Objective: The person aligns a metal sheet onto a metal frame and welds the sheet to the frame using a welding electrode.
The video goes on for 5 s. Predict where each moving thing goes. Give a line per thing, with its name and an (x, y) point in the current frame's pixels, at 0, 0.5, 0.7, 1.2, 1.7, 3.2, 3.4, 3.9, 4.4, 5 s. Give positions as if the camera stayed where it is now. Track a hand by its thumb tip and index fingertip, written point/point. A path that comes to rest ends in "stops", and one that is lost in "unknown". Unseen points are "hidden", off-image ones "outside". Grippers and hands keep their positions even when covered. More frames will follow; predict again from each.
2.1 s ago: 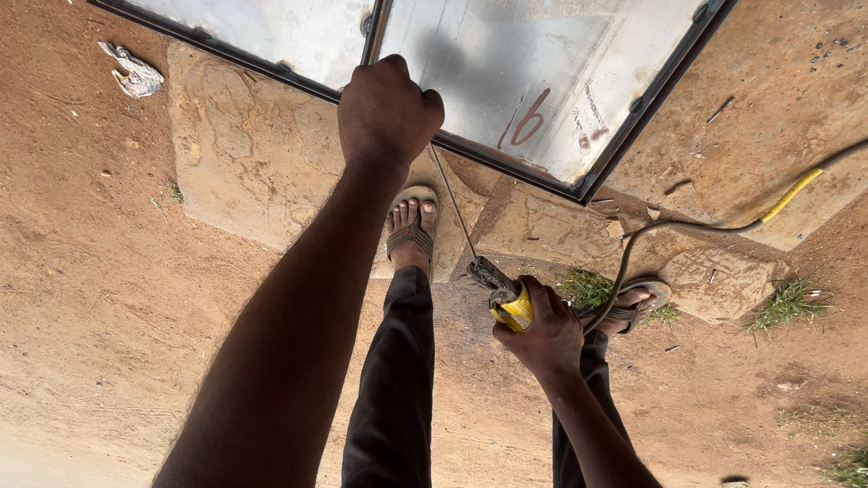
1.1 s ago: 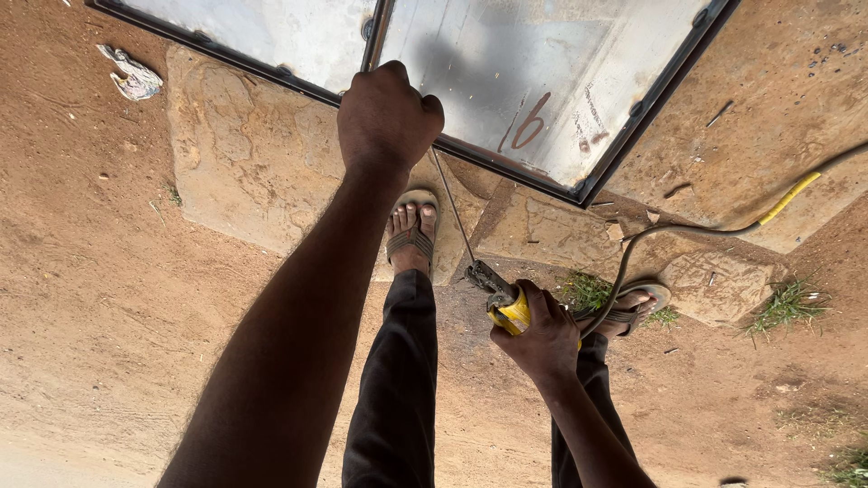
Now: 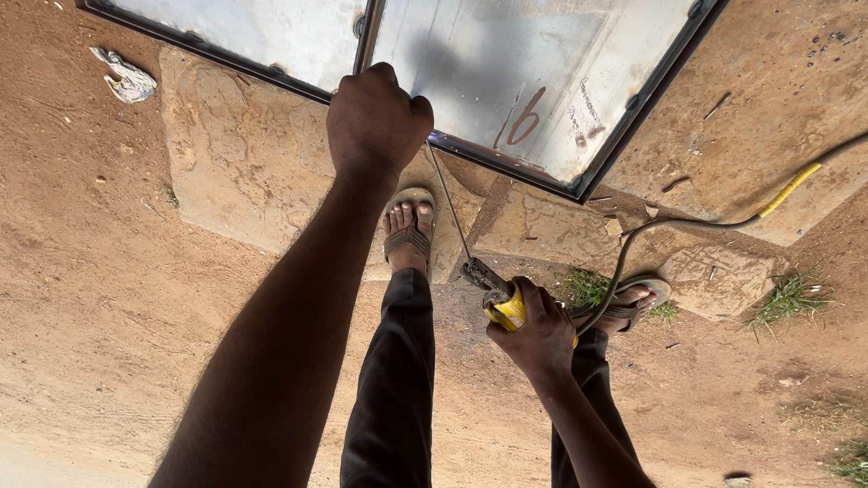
yellow electrode holder with welding rod and cable: (505, 305) (523, 314) (545, 343) (534, 327) (533, 326) stops
small metal chisel-like tool: hidden hidden (476, 124) (512, 128) (519, 143) hidden hidden hidden hidden hidden
left hand: (408, 97)/(387, 103) (411, 96)/(394, 100) (466, 124)/(445, 130) (499, 128)/(476, 138) (500, 119)/(483, 129) (513, 119)/(503, 127) stops
right hand: (494, 320)/(517, 279) (511, 327)/(537, 291) (531, 349)/(561, 316) (524, 345)/(551, 307) (522, 342)/(548, 301) (517, 339)/(546, 298) stops

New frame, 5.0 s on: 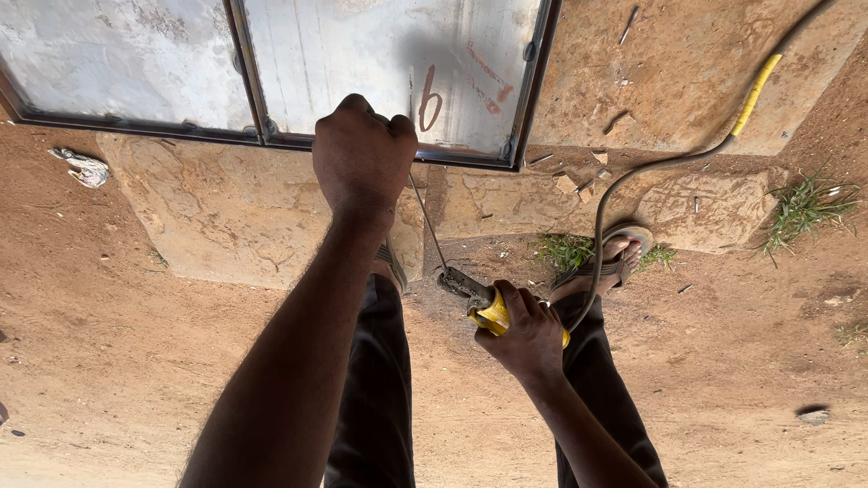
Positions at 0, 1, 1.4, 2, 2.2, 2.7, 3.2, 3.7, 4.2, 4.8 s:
yellow electrode holder with welding rod and cable: (490, 308) (533, 319) (531, 314) (535, 308) (537, 308) (536, 307) (545, 299) (554, 288) (543, 271) (537, 291)
left hand: (386, 123)/(379, 136) (451, 135)/(430, 144) (448, 140)/(432, 149) (451, 138)/(433, 147) (453, 136)/(432, 146) (452, 137)/(433, 144) (456, 134)/(434, 144) (454, 134)/(433, 143) (460, 136)/(438, 144) (453, 132)/(435, 140)
right hand: (486, 324)/(499, 282) (524, 336)/(547, 293) (521, 334)/(546, 290) (522, 331)/(547, 285) (522, 330)/(549, 283) (522, 329)/(550, 282) (544, 320)/(561, 277) (556, 308)/(563, 263) (530, 305)/(550, 261) (528, 316)/(547, 264)

